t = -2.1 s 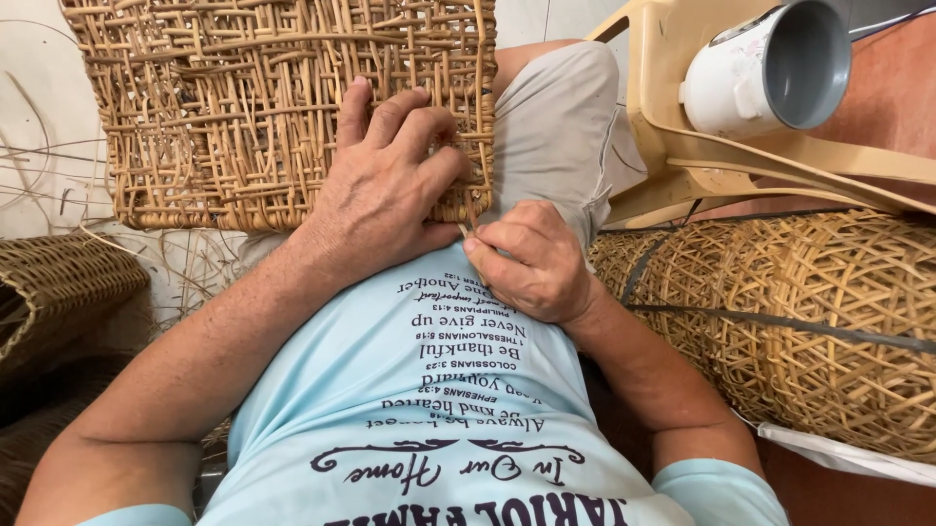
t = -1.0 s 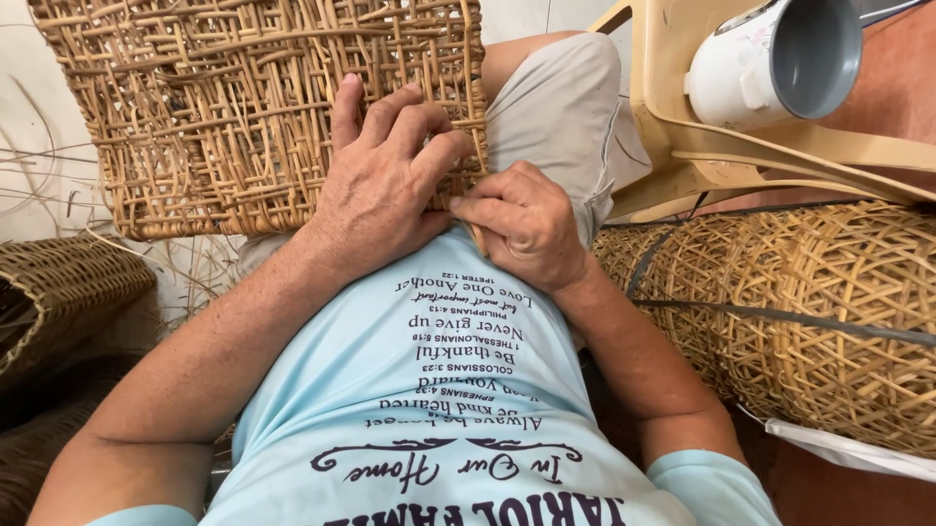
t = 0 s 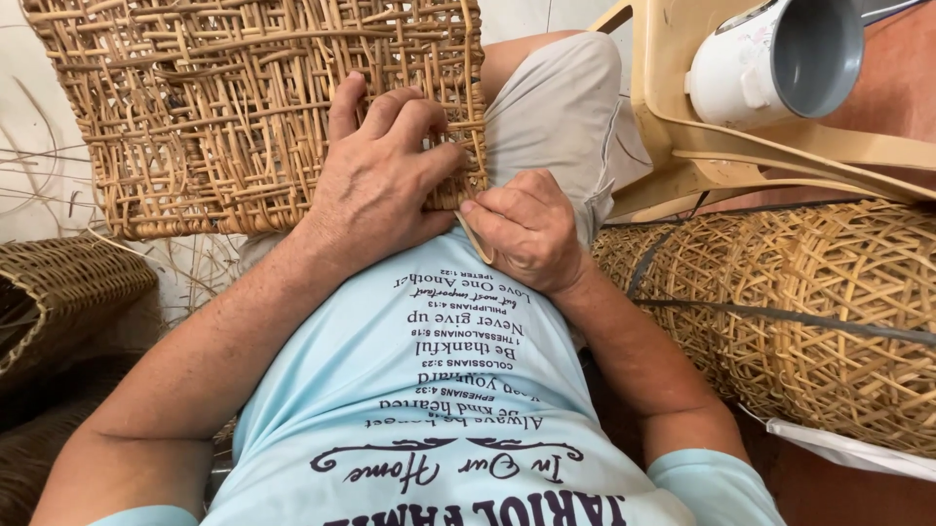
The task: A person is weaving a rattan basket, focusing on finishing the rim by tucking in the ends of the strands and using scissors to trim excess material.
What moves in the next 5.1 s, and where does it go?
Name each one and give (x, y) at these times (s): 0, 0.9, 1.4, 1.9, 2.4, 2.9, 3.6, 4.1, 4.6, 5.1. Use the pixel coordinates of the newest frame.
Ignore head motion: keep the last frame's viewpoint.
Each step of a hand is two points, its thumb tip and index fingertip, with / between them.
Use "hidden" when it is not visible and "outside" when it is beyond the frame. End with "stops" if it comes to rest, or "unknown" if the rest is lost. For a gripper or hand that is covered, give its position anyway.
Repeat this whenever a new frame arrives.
thin rattan strand: (480, 247) (486, 244) (486, 242) (478, 236) (477, 227) (478, 223) (475, 218) (473, 212) (472, 225) (468, 216)
right hand: (463, 205)/(463, 211) (488, 219)/(460, 196) (488, 263)/(478, 210) (480, 278)/(477, 238) (492, 259)/(498, 248) (491, 229)/(498, 223) (479, 244)/(471, 227) (475, 226)/(463, 211) (472, 238)/(466, 225) (477, 240)/(468, 221)

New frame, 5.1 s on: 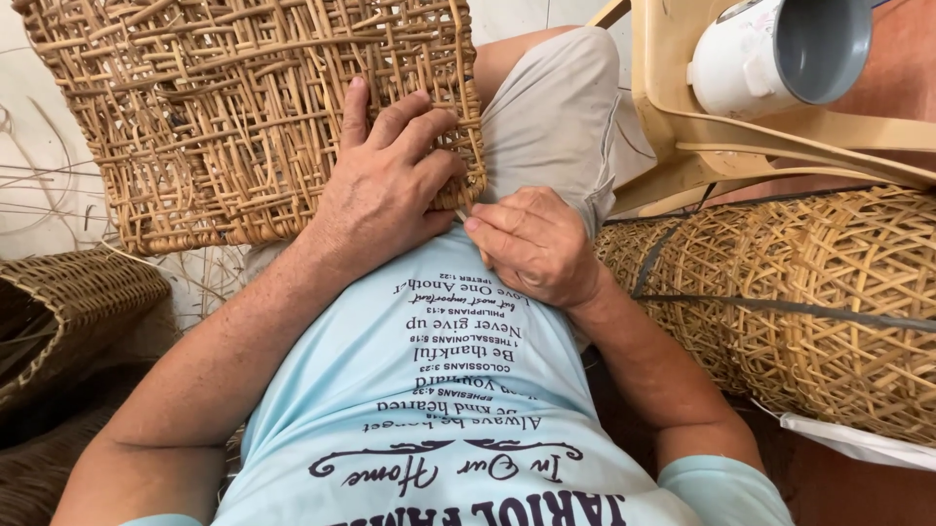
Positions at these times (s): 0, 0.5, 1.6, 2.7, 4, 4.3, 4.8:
thin rattan strand: (467, 221) (466, 219) (477, 222) (475, 224) (487, 216) (470, 167) (455, 100)
left hand: (455, 200)/(449, 169) (458, 192)/(452, 162) (459, 183)/(459, 143) (459, 199)/(455, 131) (457, 198)/(435, 154) (462, 191)/(435, 162) (461, 197)/(440, 160)
right hand: (476, 245)/(467, 225) (466, 239)/(461, 224) (465, 197)/(454, 192) (488, 244)/(489, 210) (444, 127)/(439, 120) (443, 61)/(455, 72) outside/(460, 46)

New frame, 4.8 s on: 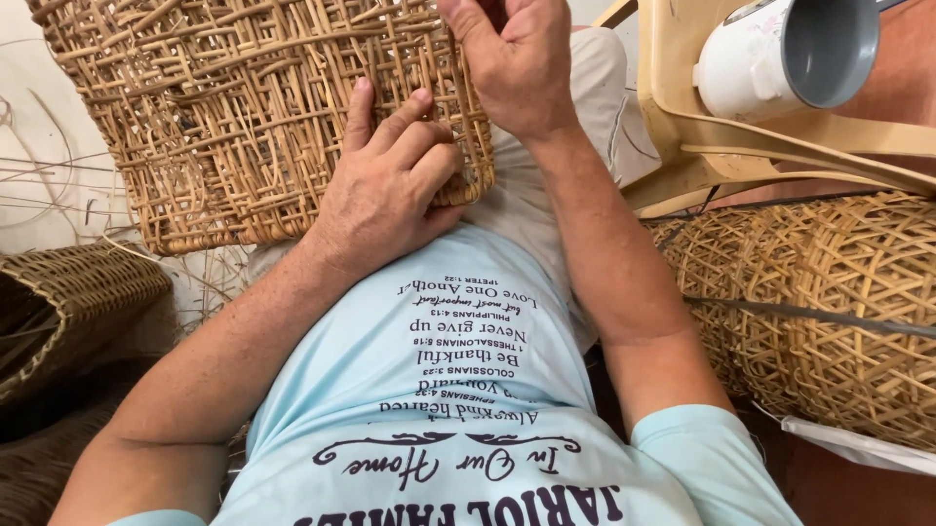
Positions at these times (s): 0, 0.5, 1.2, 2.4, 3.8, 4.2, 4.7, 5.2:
thin rattan strand: (467, 99) (482, 98) (466, 96) (487, 93) (487, 98) (486, 159) (491, 180) (471, 197)
left hand: (469, 196)/(450, 159) (475, 193)/(460, 165) (480, 206)/(454, 162) (418, 148)/(434, 126) (404, 153)/(451, 137) (425, 137)/(446, 140) (444, 180)/(453, 152) (442, 163)/(416, 172)
right hand: outside/(472, 45) (468, 128)/(485, 132) (455, 125)/(479, 135) (487, 109)/(480, 118) (477, 109)/(483, 66) (491, 134)/(492, 107) (498, 163)/(505, 154) (498, 184)/(484, 182)

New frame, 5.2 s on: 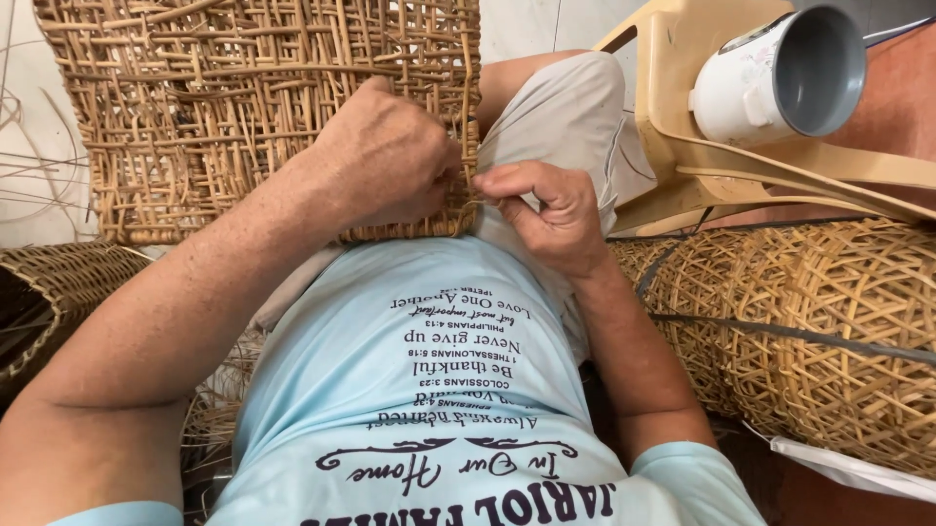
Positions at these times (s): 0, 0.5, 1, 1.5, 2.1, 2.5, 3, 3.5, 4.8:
thin rattan strand: (471, 206) (470, 215) (459, 204) (472, 219) (504, 169) (486, 178) (466, 215) (479, 230) (468, 236)
left hand: (444, 173)/(418, 181) (435, 209)/(407, 190) (428, 216)/(413, 191) (432, 204)/(427, 185) (438, 207)/(433, 184) (435, 208)/(427, 182) (437, 201)/(429, 174) (438, 201)/(431, 175) (420, 191)/(424, 184)
right hand: (497, 195)/(483, 192) (482, 216)/(476, 220) (471, 216)/(461, 225) (481, 215)/(470, 211) (491, 210)/(482, 192) (485, 214)/(478, 201) (477, 220)/(475, 178) (478, 222)/(472, 196) (462, 226)/(459, 226)

